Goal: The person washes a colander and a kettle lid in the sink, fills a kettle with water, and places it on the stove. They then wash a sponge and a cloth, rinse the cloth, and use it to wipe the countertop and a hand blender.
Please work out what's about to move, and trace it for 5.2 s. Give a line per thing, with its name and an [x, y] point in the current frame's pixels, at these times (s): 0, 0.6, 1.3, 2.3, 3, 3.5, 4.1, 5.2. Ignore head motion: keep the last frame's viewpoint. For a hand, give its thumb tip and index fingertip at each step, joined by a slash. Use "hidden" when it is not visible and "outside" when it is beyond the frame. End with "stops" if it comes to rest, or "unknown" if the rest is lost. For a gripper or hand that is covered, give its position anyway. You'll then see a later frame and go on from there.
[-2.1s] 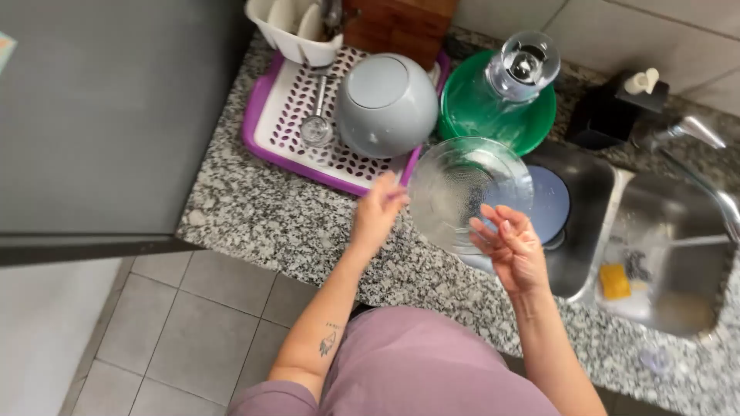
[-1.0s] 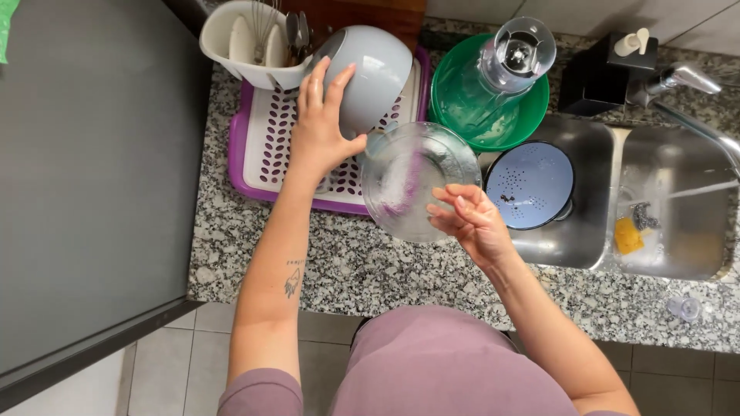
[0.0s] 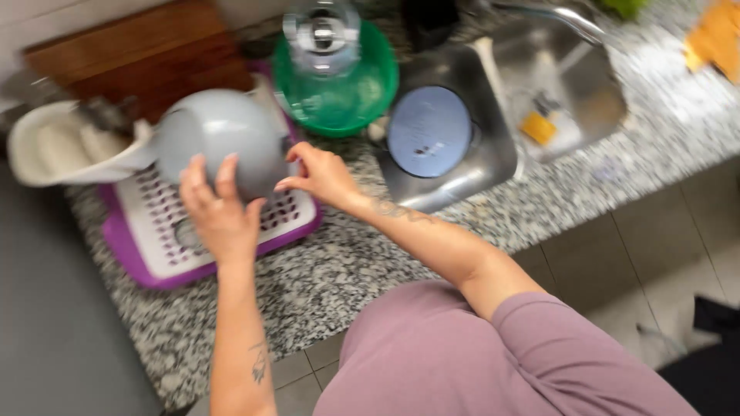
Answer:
gray plastic bowl: [222, 142] [241, 155] stops
blue enamel colander: [429, 132] [429, 132] [429, 132] [429, 132] [458, 138] [447, 155] [435, 178] [431, 178]
yellow sponge: [538, 128] [538, 128] [538, 128] [538, 128] [510, 96] [493, 95] [388, 119] hidden
chrome faucet: [555, 14] [555, 14] [555, 14] [531, 23] [502, 31] stops
left hand: [259, 206]/[230, 160] [331, 182]/[285, 163] [587, 122]/[591, 112] [416, 165]/[394, 185] [448, 171]/[415, 168] [449, 199]/[419, 191] [431, 209]/[397, 200] [423, 219]/[394, 201]
right hand: [279, 188]/[290, 160] [610, 162]/[616, 155] [605, 93]/[603, 82] [556, 67]/[552, 47] [529, 59]/[529, 54] [516, 85]/[520, 74] [401, 119]/[403, 97] [497, 148]/[488, 142]

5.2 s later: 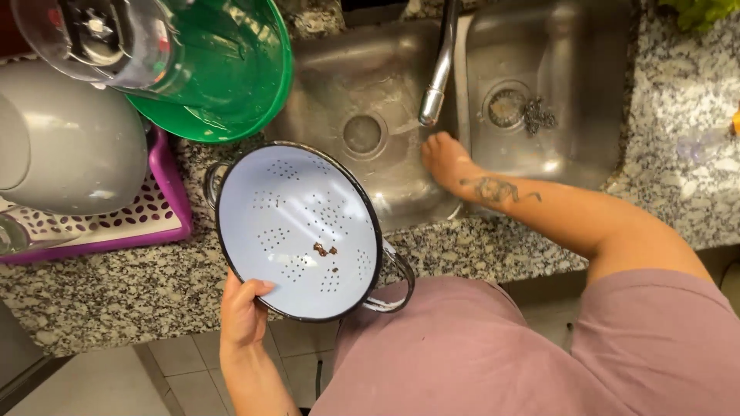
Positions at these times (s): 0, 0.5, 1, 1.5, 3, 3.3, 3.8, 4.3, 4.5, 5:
blue enamel colander: [299, 232] [310, 238] [311, 230] [319, 230] [363, 137] [364, 135] [362, 142] stops
yellow sponge: hidden [383, 111] hidden hidden [512, 142] [545, 124] [487, 104] [492, 124] [494, 133] [500, 156]
small pale food scrap: [503, 109] [503, 109] [503, 109] [503, 109] [503, 109] [503, 109] [503, 109] [526, 107] [536, 107] [508, 148]
left hand: [268, 289]/[253, 245] [272, 289]/[258, 241] [273, 282]/[258, 236] [277, 279]/[258, 232] [338, 183]/[322, 167] [341, 177]/[317, 170] [423, 163]/[412, 146] [516, 125]/[502, 101] [593, 30]/outside [613, 28]/outside
right hand: [441, 169]/[435, 156] [368, 117]/[371, 111] [370, 141]/[357, 125] [364, 138]/[366, 134] [503, 138]/[510, 128] [543, 118]/[548, 117] [514, 112]/[514, 105] [498, 121]/[501, 110] [524, 143]/[525, 138] [567, 180]/[566, 176]

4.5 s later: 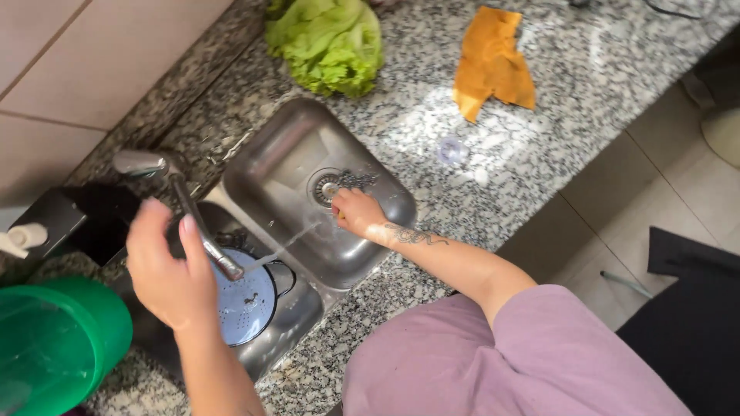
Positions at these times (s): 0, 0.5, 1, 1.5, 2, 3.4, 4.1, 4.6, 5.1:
yellow sponge: [347, 204] [354, 225] [316, 276] [324, 220] [324, 220] hidden hidden hidden hidden
small pale food scrap: [331, 191] [315, 243] [297, 308] [311, 308] hidden outside outside outside hidden
left hand: [188, 226]/[169, 213] [194, 221]/[169, 204] [282, 311]/[282, 300] [299, 301]/[303, 292] [589, 159]/[581, 150] outside outside outside outside
right hand: [342, 220]/[339, 217] [358, 249]/[353, 248] [298, 318]/[302, 304] [416, 194]/[419, 181] [615, 161]/[614, 153] outside outside outside outside

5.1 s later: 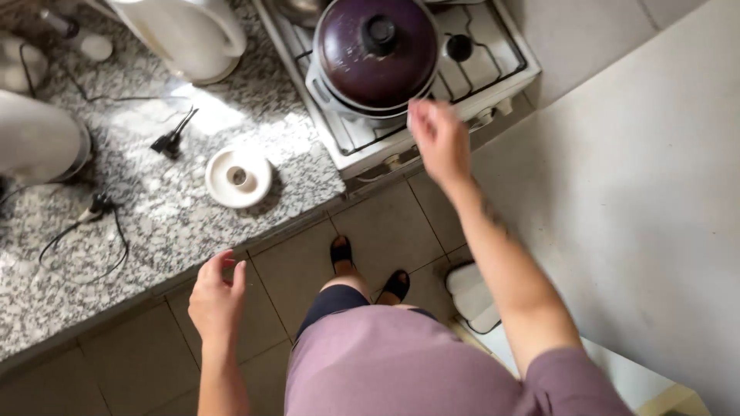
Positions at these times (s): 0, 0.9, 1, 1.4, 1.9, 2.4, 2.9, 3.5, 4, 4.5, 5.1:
white round blender lid with center hole: [238, 177] [238, 177] [238, 177] [238, 177] [237, 174] [178, 201] [167, 205] [167, 205] [167, 205] [167, 205] hidden
purple pot lid: [377, 52] outside outside [390, 40] [348, 51] [232, 139] [251, 137] [238, 145] [238, 145] hidden hidden
white electric kettle: [185, 35] [185, 35] [185, 35] [185, 35] [185, 35] [185, 35] [185, 35] [151, 7] [12, 293] outside outside
left hand: [240, 267]/[231, 258] [201, 217]/[202, 212] [205, 215]/[207, 210] [219, 215]/[220, 211] [246, 188]/[241, 170] [180, 202]/[170, 189] [182, 295]/[184, 286] [264, 362]/[283, 352] outside outside outside
right hand: [414, 123]/[411, 120] outside outside [386, 26]/[386, 3] [340, 49]/[334, 22] [230, 143]/[219, 123] [249, 144]/[241, 127] [179, 14]/outside [6, 283]/outside outside outside

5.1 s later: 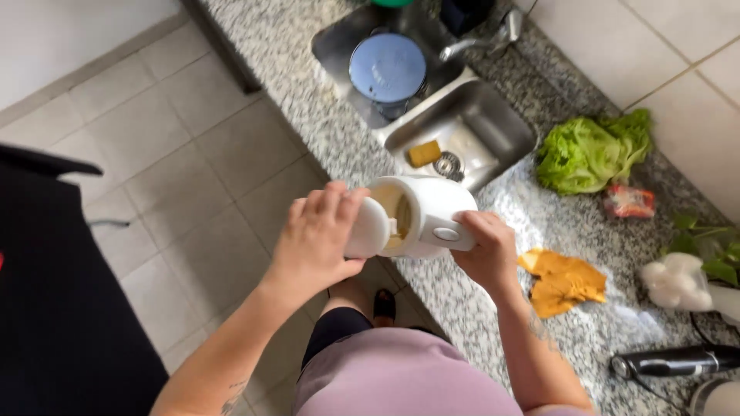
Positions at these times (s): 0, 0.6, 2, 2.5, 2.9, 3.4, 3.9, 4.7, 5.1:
white electric kettle: [419, 216] [449, 112] [457, 104] [457, 100] [455, 112] [456, 113] [455, 111] [464, 96] [470, 93]
white kettle lid: [365, 228] [346, 123] [338, 131] stops
left hand: [353, 261]/[359, 187] [339, 133]/[362, 93] [463, 51]/[456, 63] [463, 63]/[466, 57] [456, 46]/[462, 32] [412, 59]/[420, 57] [401, 57]/[408, 57] stops
right hand: [453, 235]/[454, 224] [471, 138]/[481, 129] [459, 128]/[471, 121] [441, 118]/[459, 120] [434, 131]/[453, 130] [435, 131]/[456, 131] [433, 131]/[454, 130] [440, 114]/[462, 113] [447, 113]/[468, 111]

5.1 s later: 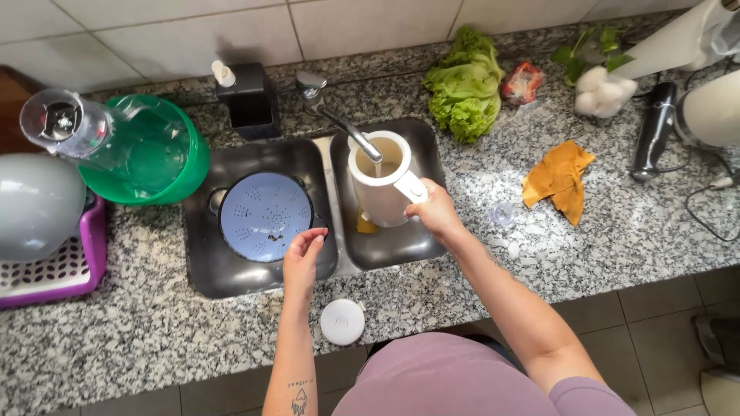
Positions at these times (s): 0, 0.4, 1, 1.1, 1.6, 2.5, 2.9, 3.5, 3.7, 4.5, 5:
white electric kettle: [384, 177] [378, 181] [372, 185] [372, 185] [377, 189] [377, 184] [375, 182] [382, 180] [381, 182] [386, 191] [506, 208]
left hand: [321, 239]/[322, 231] [324, 237]/[325, 228] [321, 242]/[323, 233] [322, 243]/[323, 233] [322, 243]/[324, 233] [326, 224]/[328, 215] [323, 131]/[313, 95] [308, 125]/[316, 74] [308, 127]/[316, 74] [316, 148]/[324, 112] [369, 335]/[353, 294]
right hand: [401, 216]/[405, 192] [399, 219]/[400, 196] [392, 219]/[395, 195] [392, 220]/[396, 196] [394, 222]/[399, 198] [394, 218]/[397, 195] [395, 217]/[397, 195] [399, 220]/[402, 199] [401, 222]/[403, 202] [414, 232]/[414, 215] [528, 266]/[539, 239]

